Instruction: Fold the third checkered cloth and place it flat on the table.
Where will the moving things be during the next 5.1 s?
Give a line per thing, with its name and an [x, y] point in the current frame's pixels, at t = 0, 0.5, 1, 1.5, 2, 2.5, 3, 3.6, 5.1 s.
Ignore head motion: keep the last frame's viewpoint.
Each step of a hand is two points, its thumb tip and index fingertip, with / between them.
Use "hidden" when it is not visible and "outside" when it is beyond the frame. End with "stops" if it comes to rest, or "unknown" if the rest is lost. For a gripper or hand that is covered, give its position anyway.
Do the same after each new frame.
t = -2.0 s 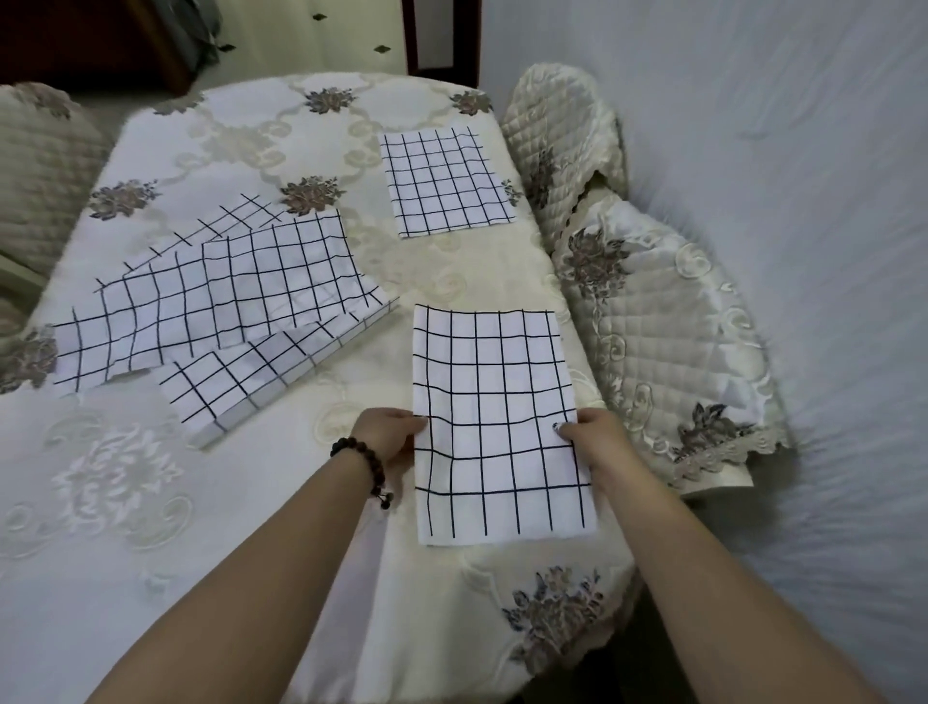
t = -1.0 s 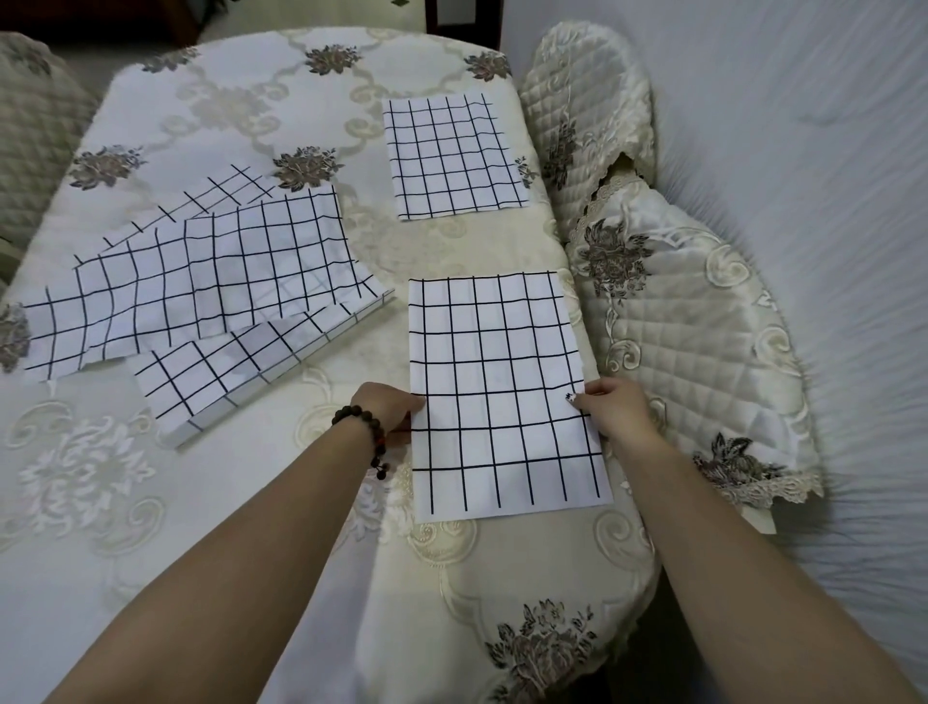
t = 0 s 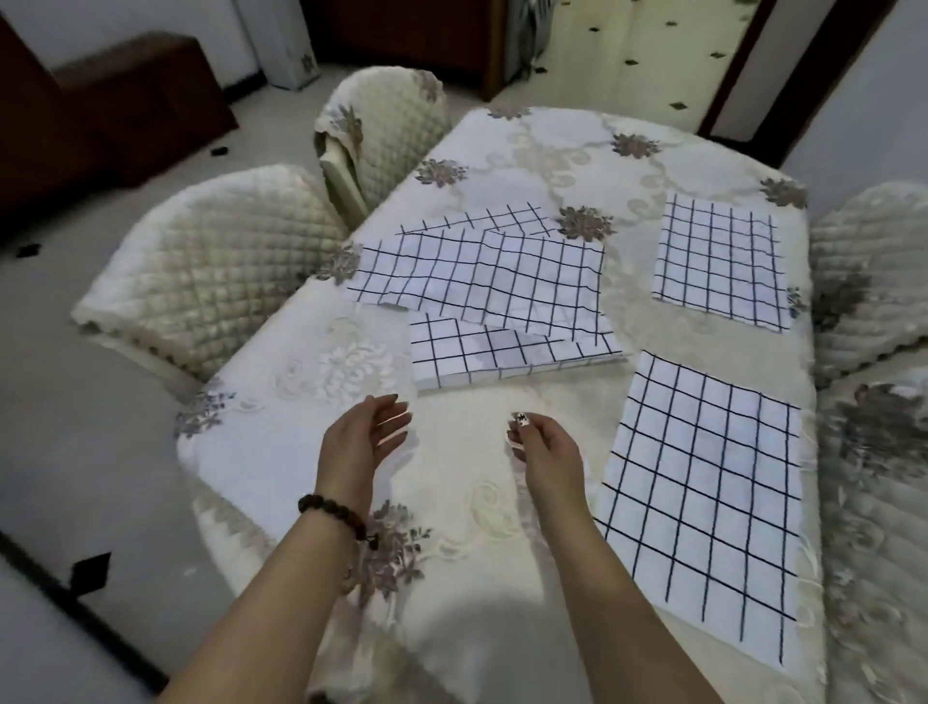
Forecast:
left hand: [371, 404]/[399, 404] [4, 466]/[37, 451] outside outside [30, 154]/[47, 157] [181, 96]/[190, 105] [239, 123]/[240, 131] [363, 185]/[388, 190] [406, 166]/[426, 167]
right hand: [518, 424]/[510, 419] [166, 423]/[150, 423] outside outside [98, 161]/[98, 162] [197, 130]/[191, 121] [176, 219]/[187, 215] [316, 277]/[319, 278] [380, 206]/[385, 197]

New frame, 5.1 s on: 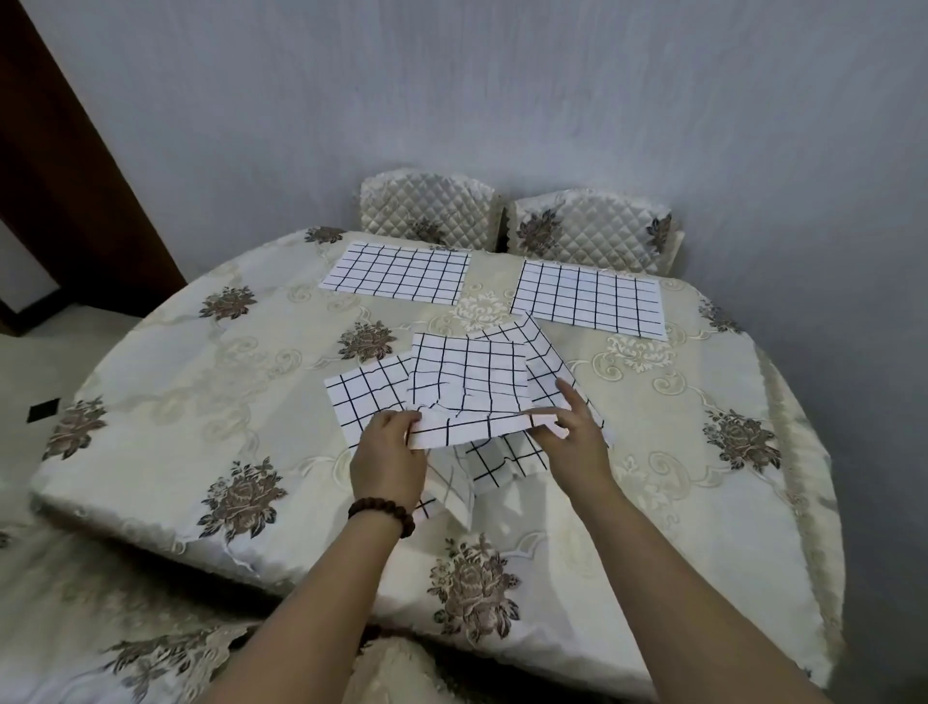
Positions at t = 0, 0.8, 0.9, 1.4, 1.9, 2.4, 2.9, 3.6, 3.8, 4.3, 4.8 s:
white checkered cloth: [471, 399] [608, 360] [631, 338] [657, 350] [636, 378] [592, 452] [576, 480] [574, 496] [575, 501] [577, 516] [580, 531]
left hand: [404, 441]/[415, 410] [453, 195]/[451, 204] [468, 151]/[465, 159] [527, 100]/[521, 107] [544, 165]/[545, 165] [497, 322]/[504, 333] [484, 463]/[482, 461] [463, 492]/[467, 506] [477, 484]/[470, 511] [474, 521]/[463, 534] [473, 478]/[464, 497]
right hand: [532, 421]/[525, 411] [881, 237]/[878, 222] outside outside [898, 224]/[877, 224] [749, 386]/[744, 382] [687, 521]/[685, 510] [692, 539]/[710, 541] [683, 549]/[690, 558] [699, 586]/[707, 586] [710, 553]/[716, 548]

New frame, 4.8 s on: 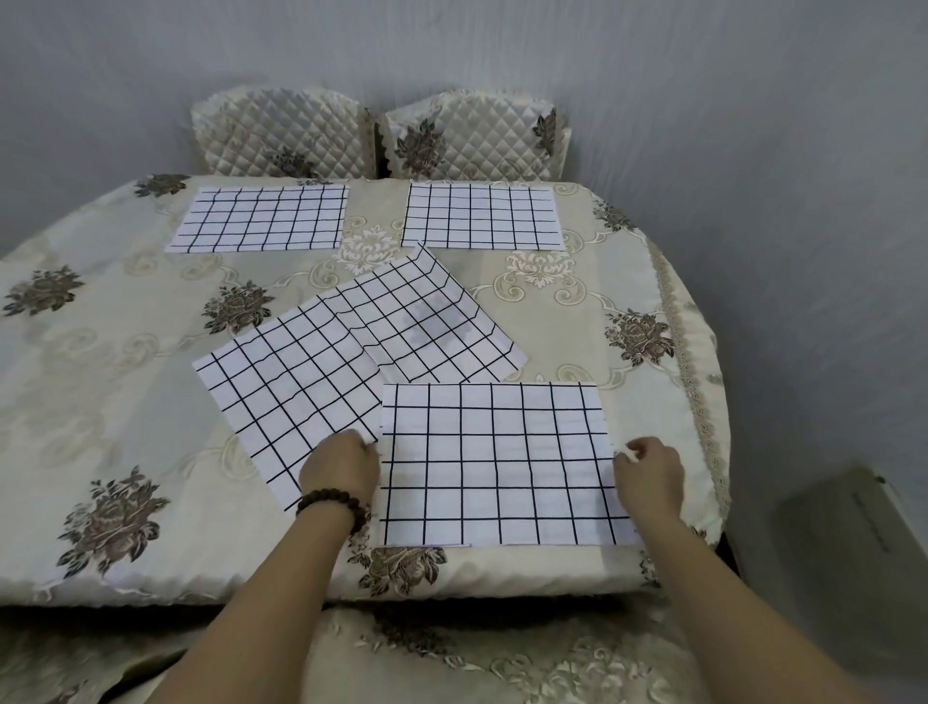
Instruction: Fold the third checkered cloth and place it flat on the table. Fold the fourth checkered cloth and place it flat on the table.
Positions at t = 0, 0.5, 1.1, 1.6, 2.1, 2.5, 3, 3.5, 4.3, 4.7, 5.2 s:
left hand: [375, 437]/[370, 459] [486, 411]/[474, 377] [415, 417]/[382, 383] [459, 466]/[442, 427] [417, 470]/[391, 435] [374, 474]/[376, 486] [383, 466]/[388, 484] [202, 429]/[243, 435] outside [145, 432]/[162, 383] [219, 431]/[239, 369]
right hand: [616, 453]/[621, 446] [497, 407]/[500, 379] [559, 417]/[586, 390] [488, 483]/[506, 454] [549, 480]/[574, 443] [622, 474]/[630, 478] [625, 479]/[642, 483] [401, 430]/[389, 418] [122, 443]/[124, 433] [230, 470]/[287, 443] [269, 480]/[317, 451]

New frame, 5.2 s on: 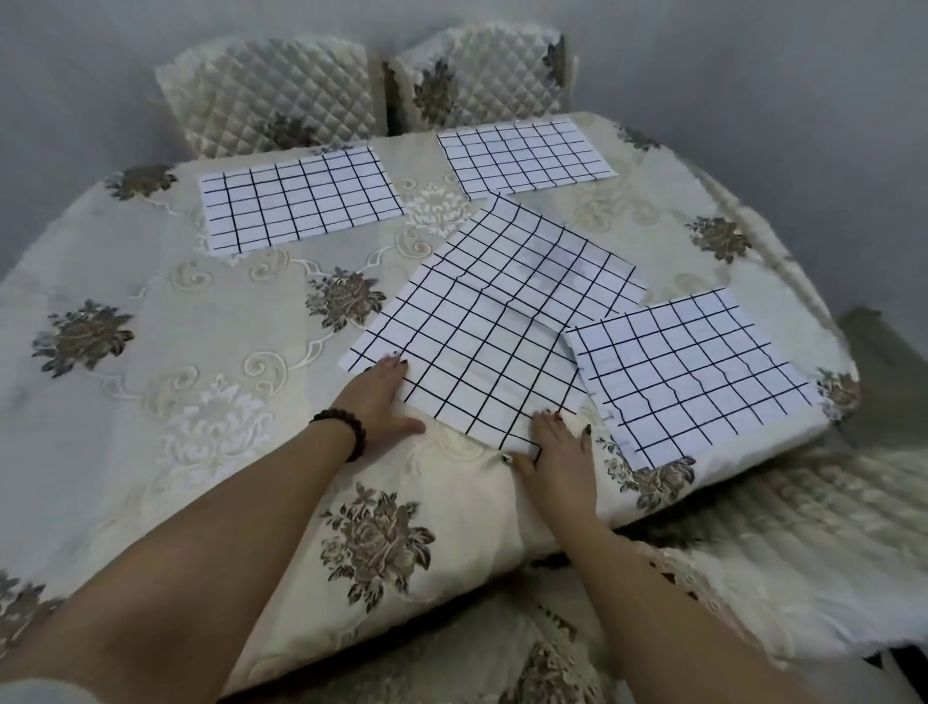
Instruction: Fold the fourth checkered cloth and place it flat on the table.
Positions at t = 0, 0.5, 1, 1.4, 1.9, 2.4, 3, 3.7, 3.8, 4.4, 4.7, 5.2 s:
white checkered cloth: [493, 316] [498, 318] [463, 331] [385, 367] [269, 376] [229, 327] [310, 351] [345, 417] [348, 423] [359, 432] [362, 442] [364, 446]
left hand: [425, 421]/[402, 356] [389, 384]/[391, 392] [331, 376]/[331, 375] [205, 406]/[202, 390] outside outside outside [68, 309]/[109, 337] [73, 325]/[121, 356] [194, 476]/[212, 494] [211, 508]/[225, 535] [198, 527]/[209, 532]
right hand: [510, 447]/[535, 408] [531, 433]/[519, 427] [518, 450]/[502, 422] [439, 399]/[430, 396] [416, 265]/[414, 264] [459, 86]/[448, 84] [463, 88]/[454, 87] [456, 270]/[452, 279] [458, 295]/[452, 295] [479, 403]/[470, 393] [486, 431]/[480, 421] [493, 430]/[506, 443]

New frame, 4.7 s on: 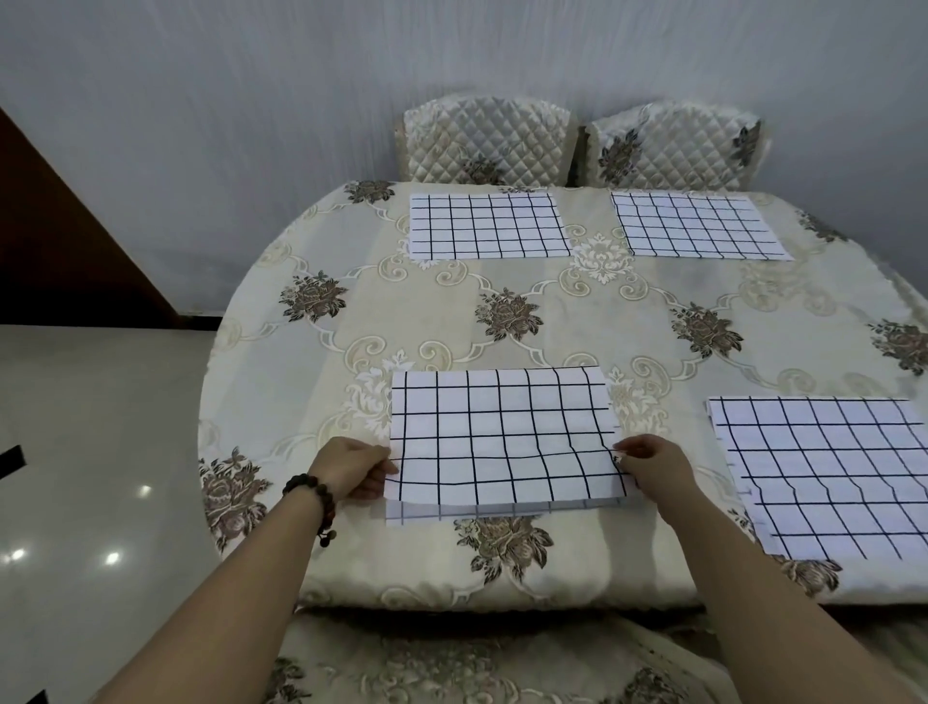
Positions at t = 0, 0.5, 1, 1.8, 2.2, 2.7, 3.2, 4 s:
left hand: [387, 450]/[391, 475] [373, 462]/[379, 468] [379, 472]/[383, 475] [471, 403]/[462, 374] [428, 415]/[397, 383] [463, 467]/[436, 426] [365, 447]/[362, 437] [372, 468]/[381, 459]
right hand: [620, 463]/[616, 452] [626, 465]/[639, 480] [611, 484]/[617, 493] [495, 407]/[500, 379] [559, 421]/[584, 392] [511, 467]/[524, 425] [667, 442]/[633, 460] [651, 463]/[623, 469]

